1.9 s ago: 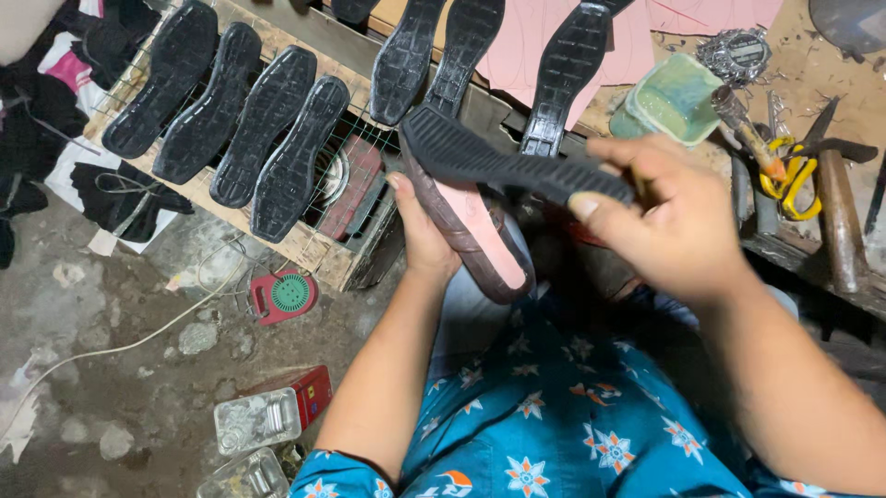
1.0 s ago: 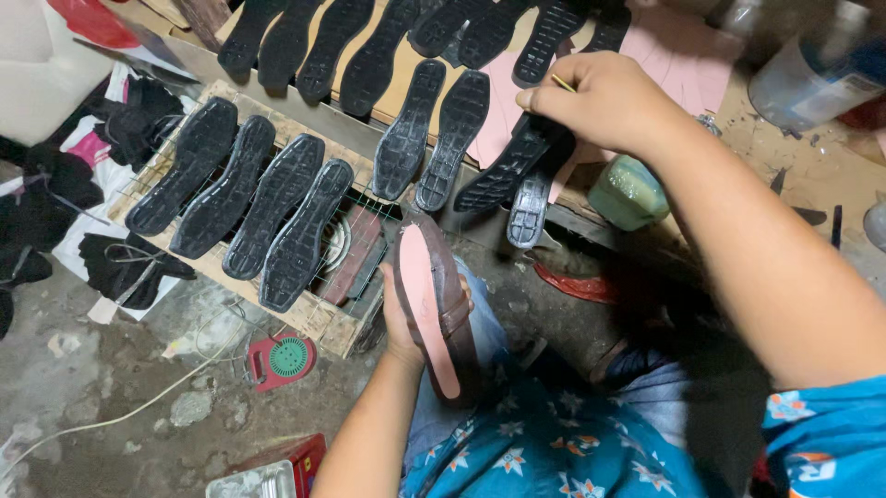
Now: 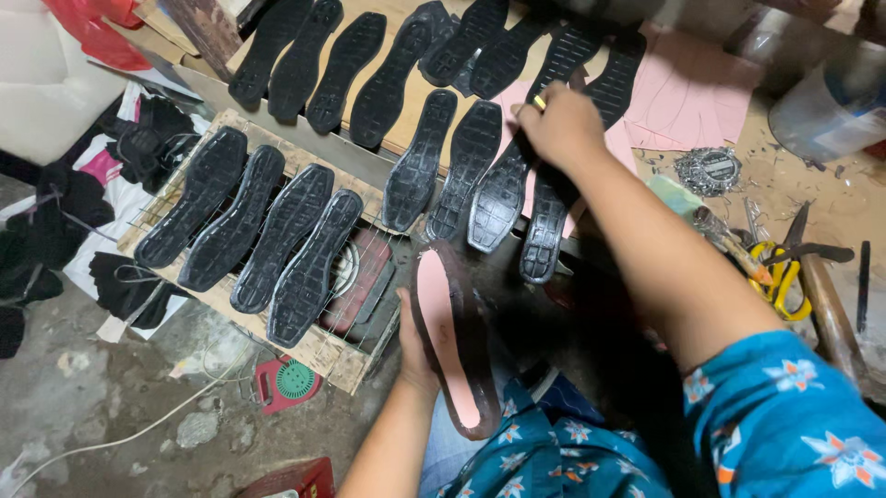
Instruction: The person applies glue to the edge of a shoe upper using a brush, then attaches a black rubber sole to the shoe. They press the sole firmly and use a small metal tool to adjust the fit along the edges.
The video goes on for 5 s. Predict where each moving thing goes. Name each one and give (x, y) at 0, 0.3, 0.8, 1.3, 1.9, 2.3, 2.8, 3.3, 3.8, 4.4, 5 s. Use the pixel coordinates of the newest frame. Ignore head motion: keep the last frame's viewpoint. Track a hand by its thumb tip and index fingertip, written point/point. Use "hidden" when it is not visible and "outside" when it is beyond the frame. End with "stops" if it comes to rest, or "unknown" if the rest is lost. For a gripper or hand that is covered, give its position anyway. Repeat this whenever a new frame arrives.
brown shoe upper with pink insole: (451, 339) (434, 341) (427, 340) (417, 337) (431, 332) (470, 318) (459, 308) (549, 369) (540, 362) (451, 353) (411, 347)
orange-handled glue brush: (734, 249) (734, 249) (734, 249) (734, 249) (734, 249) (734, 249) (734, 249) (734, 249) (709, 229) (687, 187) (704, 178)
thin yellow stick tool: (540, 102) (528, 169) (509, 270) (506, 291) hidden hidden hidden hidden hidden hidden hidden
left hand: (397, 287)/(452, 269) (378, 289)/(447, 285) (370, 288)/(440, 286) (362, 286)/(433, 282) (368, 295)/(413, 268) (391, 280)/(452, 253) (409, 283)/(440, 267) (497, 340)/(571, 310) (491, 344)/(541, 299) (396, 328)/(463, 312) (353, 359)/(407, 327)
right hand: (499, 103)/(532, 104) (481, 262)/(470, 252) (477, 275)/(477, 245) (478, 288)/(474, 265) (727, 186)/(743, 180) (715, 187)/(734, 188) (635, 327)/(586, 318) (735, 263)/(626, 270) (733, 209)/(688, 222) (659, 201)/(667, 185) (680, 181)/(685, 173)

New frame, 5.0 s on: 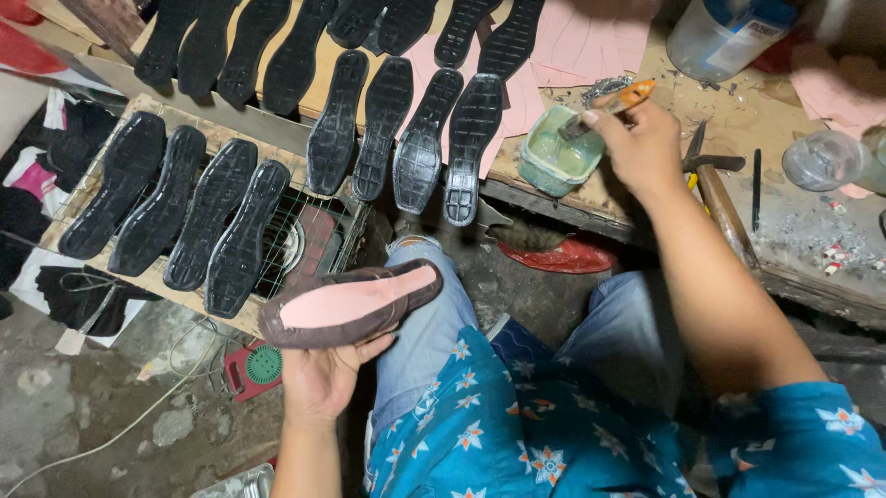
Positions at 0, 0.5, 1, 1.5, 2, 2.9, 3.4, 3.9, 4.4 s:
brown shoe upper with pink insole: (352, 304) (352, 314) (378, 292) (472, 234) (463, 244) (461, 256) stops
orange-handled glue brush: (608, 109) (642, 130) (657, 161) (650, 246) (618, 313) (603, 333) (595, 352) (600, 369) (600, 342)
left hand: (291, 321)/(348, 288) (377, 355)/(350, 305) (420, 335)/(359, 262) (514, 268)/(437, 228) (511, 289)/(432, 259) (493, 280)/(436, 279) (491, 291)/(437, 276) (490, 290)/(437, 269) (492, 290)/(443, 273)
right hand: (589, 116)/(594, 109) (625, 121)/(617, 136) (653, 148)/(629, 168) (618, 257)/(610, 229) (544, 310)/(557, 284) (538, 324)/(548, 294) (530, 347)/(544, 311) (525, 361)/(544, 322) (537, 331)/(555, 297)

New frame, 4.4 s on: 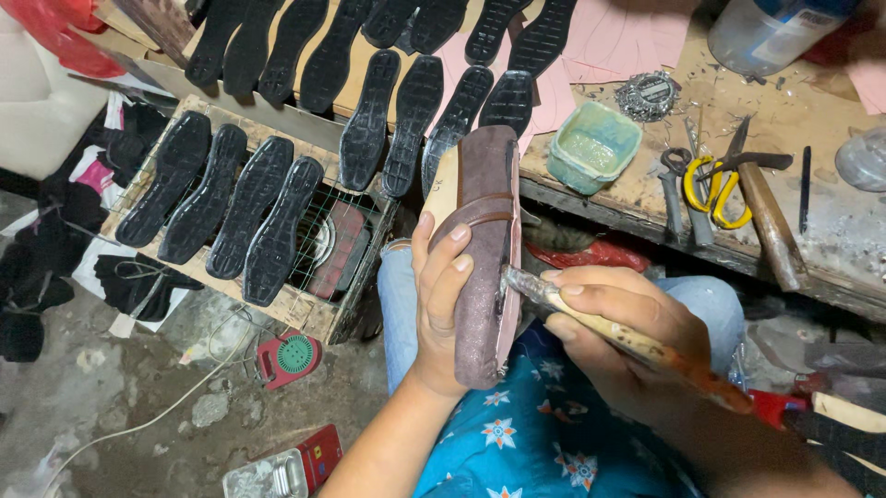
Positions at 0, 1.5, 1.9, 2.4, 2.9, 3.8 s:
orange-handled glue brush: (626, 339) (623, 350) (620, 374) (614, 400) (624, 379) (634, 380)
left hand: (517, 286)/(467, 265) (513, 286)/(469, 244) (519, 284)/(468, 238) (525, 285)/(470, 233) (524, 286)/(473, 237) (523, 284)/(480, 231)
right hand: (561, 327)/(580, 292) (561, 341)/(573, 305) (555, 364)/(563, 329) (558, 384)/(559, 352) (562, 368)/(571, 336) (570, 365)/(579, 334)

